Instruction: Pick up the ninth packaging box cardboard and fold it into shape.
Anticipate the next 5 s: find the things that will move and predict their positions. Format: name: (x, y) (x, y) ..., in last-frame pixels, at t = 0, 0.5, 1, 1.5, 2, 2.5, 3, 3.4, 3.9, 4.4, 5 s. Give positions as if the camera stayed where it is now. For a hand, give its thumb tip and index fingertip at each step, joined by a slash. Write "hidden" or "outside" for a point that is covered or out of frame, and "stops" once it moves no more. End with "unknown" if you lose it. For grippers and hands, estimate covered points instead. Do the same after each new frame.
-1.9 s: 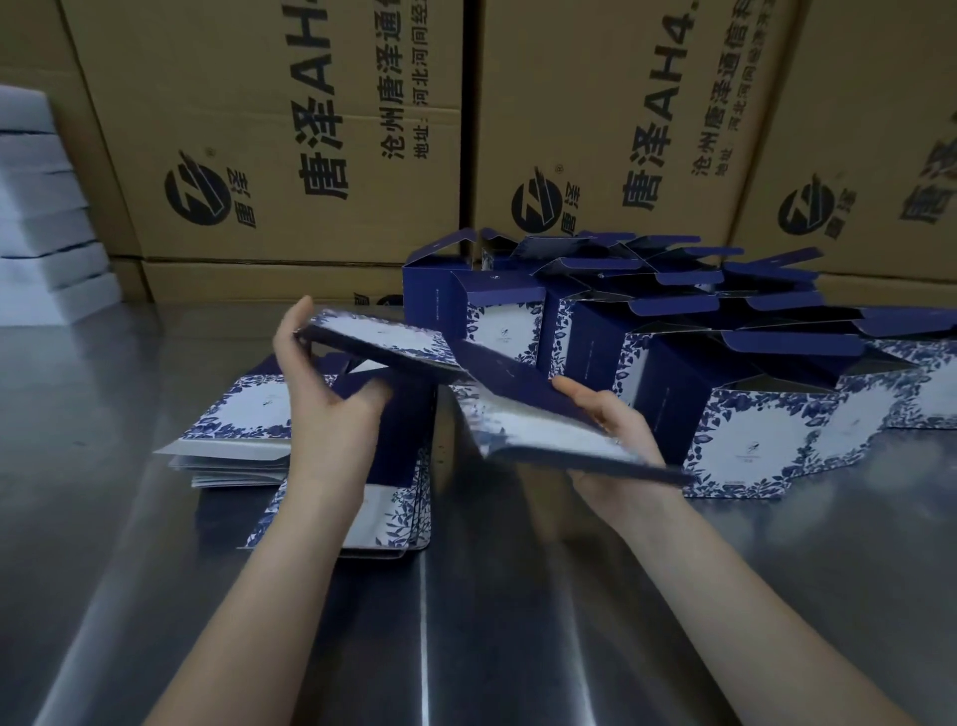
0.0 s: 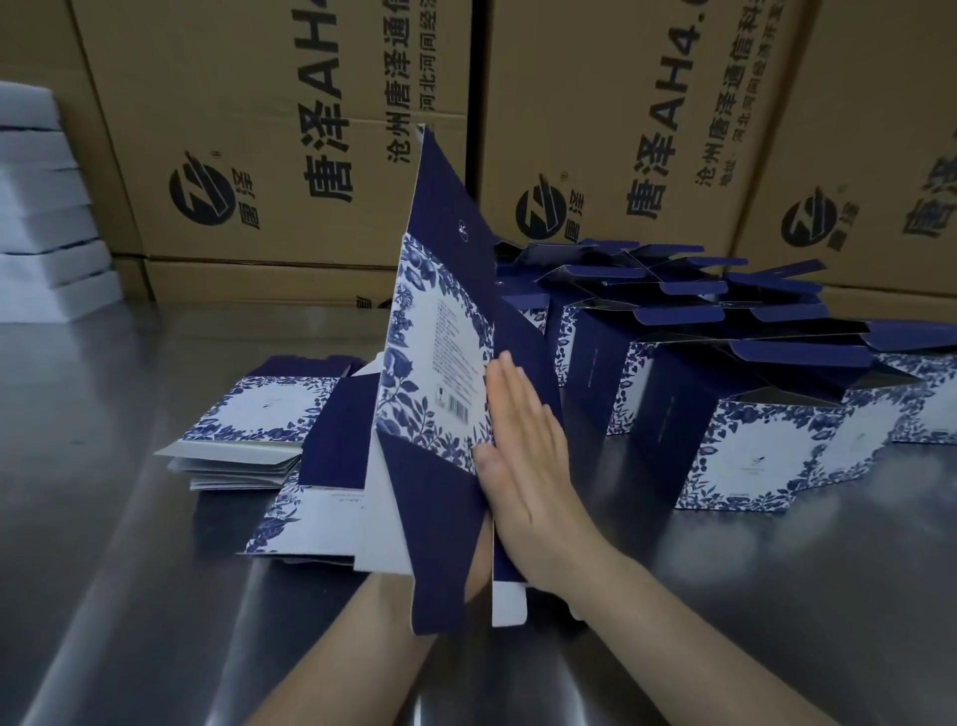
navy and white floral packaging box: (456, 397) (463, 416) (495, 397) (522, 365) (525, 363) (505, 361) (505, 362) (522, 377) (532, 396) (515, 403) (515, 415)
right hand: (479, 440)/(491, 363) (476, 445)/(482, 375) (569, 382)/(557, 334) (601, 359)/(589, 313) (620, 363)/(638, 310) (614, 407)/(588, 323) (572, 384)/(586, 318) (577, 388)/(596, 326) (584, 377)/(589, 308) (596, 377)/(570, 313) (528, 403)/(617, 310)

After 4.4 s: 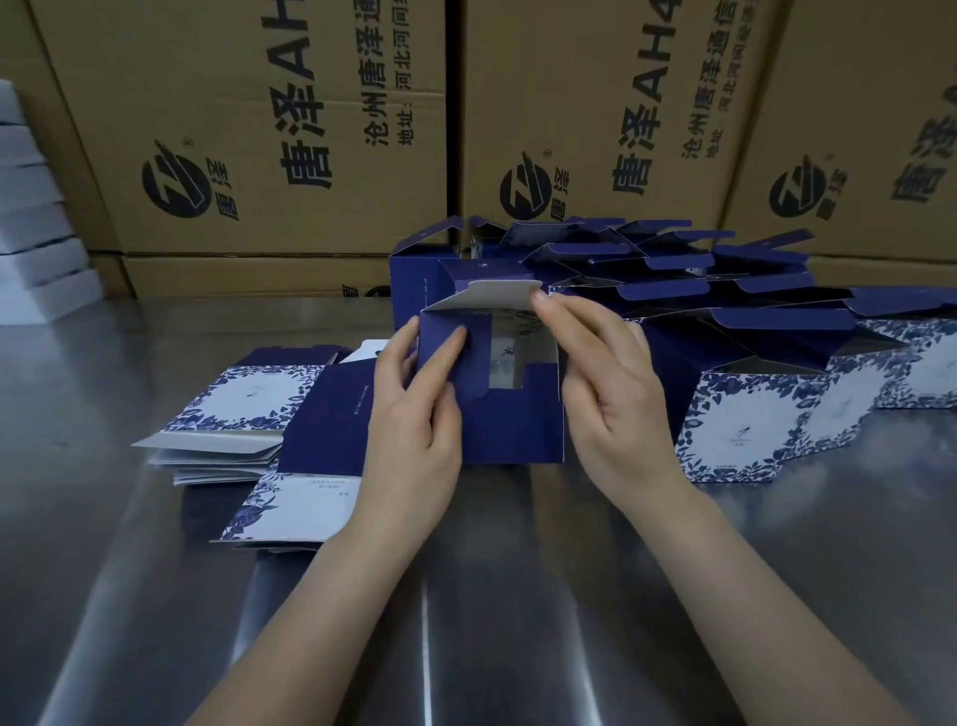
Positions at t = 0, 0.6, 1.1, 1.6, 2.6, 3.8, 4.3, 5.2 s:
navy and white floral packaging box: (493, 383) (495, 396) (500, 406) (492, 411) (492, 402) (502, 406) stops
left hand: (443, 385)/(462, 327) (445, 382)/(445, 323) (463, 383)/(424, 325) (456, 384)/(422, 305) (470, 387)/(444, 305) (474, 406)/(437, 316) (469, 398)/(430, 300) (446, 373)/(449, 312)
right hand: (574, 354)/(545, 289) (509, 383)/(594, 284) (530, 366)/(549, 313) (526, 369)/(546, 309) (504, 417)/(542, 302) (509, 405)/(544, 317) (507, 403)/(541, 310) (481, 430)/(536, 306)

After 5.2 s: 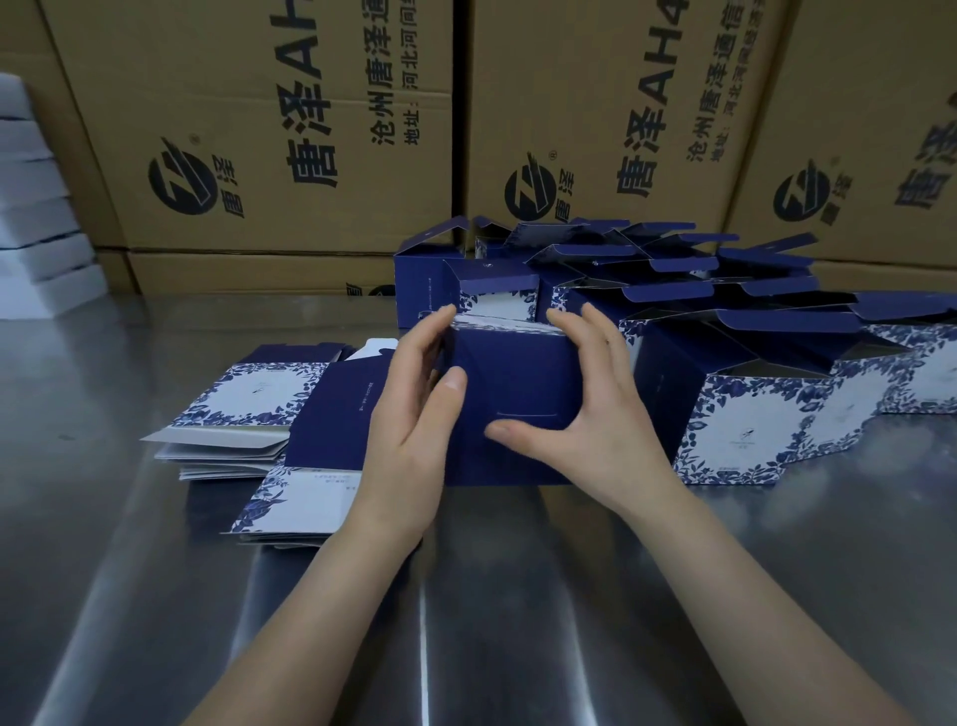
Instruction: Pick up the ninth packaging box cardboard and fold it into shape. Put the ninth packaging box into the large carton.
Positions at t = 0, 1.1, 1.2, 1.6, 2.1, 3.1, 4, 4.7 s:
navy and white floral packaging box: (508, 401) (501, 354) (497, 352) (455, 356) (487, 365) (504, 371) (516, 371) (513, 373)
left hand: (454, 372)/(458, 311) (387, 334)/(431, 325) (396, 350)/(428, 332) (365, 357)/(387, 341) (441, 413)/(427, 335) (451, 421)/(430, 373) (441, 402)/(469, 452) (445, 405)/(469, 455)
right hand: (489, 429)/(544, 306) (619, 336)/(534, 330) (606, 332)/(531, 337) (546, 360)/(549, 325) (523, 373)/(555, 318) (483, 416)/(452, 371) (464, 401)/(494, 374) (451, 407)/(485, 367)

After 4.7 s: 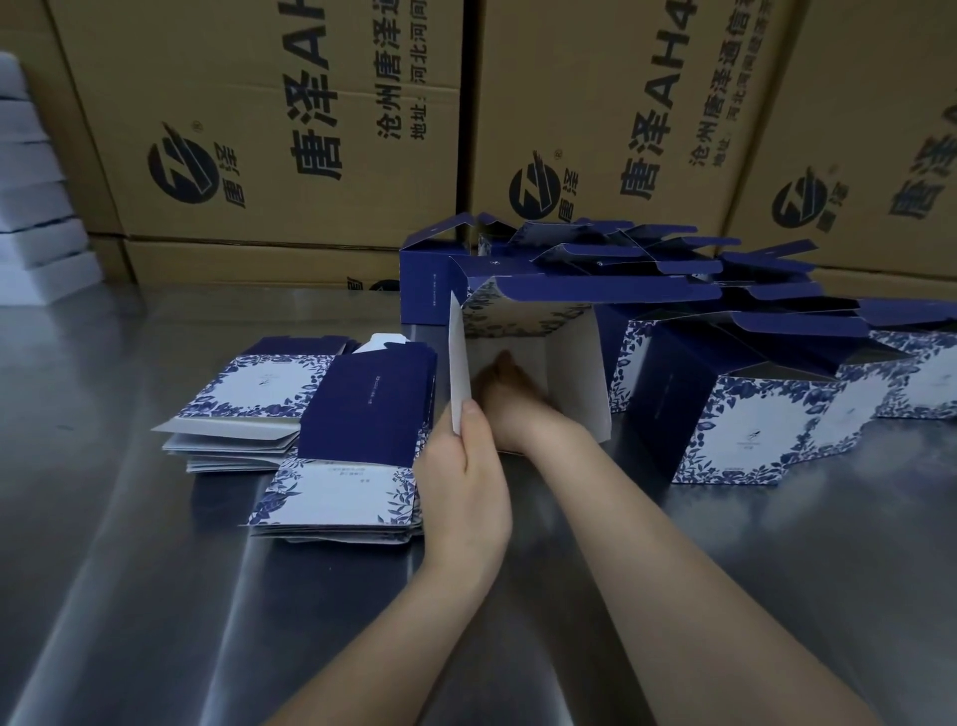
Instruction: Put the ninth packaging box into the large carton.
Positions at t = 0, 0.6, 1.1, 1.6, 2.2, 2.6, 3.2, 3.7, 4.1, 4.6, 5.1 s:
navy and white floral packaging box: (526, 371) (525, 383) (527, 386) (526, 386) (526, 372) (526, 370) (551, 426) (542, 442) (537, 451) (529, 450) (528, 449)
left hand: (462, 401)/(487, 451) (457, 401)/(484, 457) (454, 399)/(477, 457) (455, 400)/(476, 454) (457, 388)/(465, 387) (457, 373)/(464, 361) (451, 353)/(474, 328) (472, 390)/(491, 357) (462, 402)/(492, 404) (467, 399)/(489, 371) (459, 384)/(438, 303)
right hand: (461, 403)/(494, 365) (484, 393)/(488, 405) (500, 383)/(503, 399) (475, 402)/(491, 426) (543, 378)/(492, 360) (633, 346)/(613, 306) (600, 339)/(587, 294) (579, 361)/(579, 306) (571, 377)/(575, 309) (573, 388)/(554, 362) (575, 368)/(589, 313)

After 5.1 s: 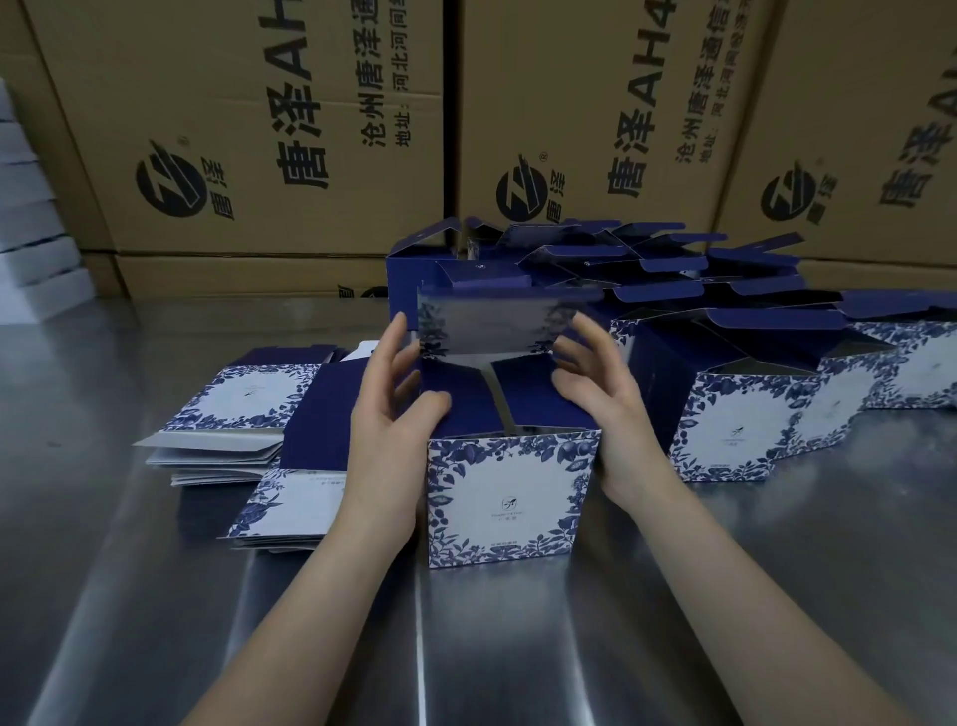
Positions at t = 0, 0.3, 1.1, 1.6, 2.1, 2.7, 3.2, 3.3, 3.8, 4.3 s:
navy and white floral packaging box: (505, 452) (505, 455) (504, 437) (502, 425) stops
left hand: (435, 390)/(411, 310) (409, 385)/(450, 356) (460, 371)/(464, 358) (483, 404)/(498, 390) (492, 389)/(454, 338) (465, 376)/(467, 343) (464, 372)/(465, 354) (485, 377)/(465, 357) (454, 374)/(461, 352) (478, 401)/(484, 380)
right hand: (551, 370)/(563, 315) (568, 373)/(535, 360) (552, 370)/(528, 364) (516, 403)/(516, 389) (517, 390)/(514, 359) (538, 375)/(519, 347) (538, 372)/(522, 348) (521, 381)/(518, 350) (539, 378)/(530, 345) (522, 404)/(519, 377)

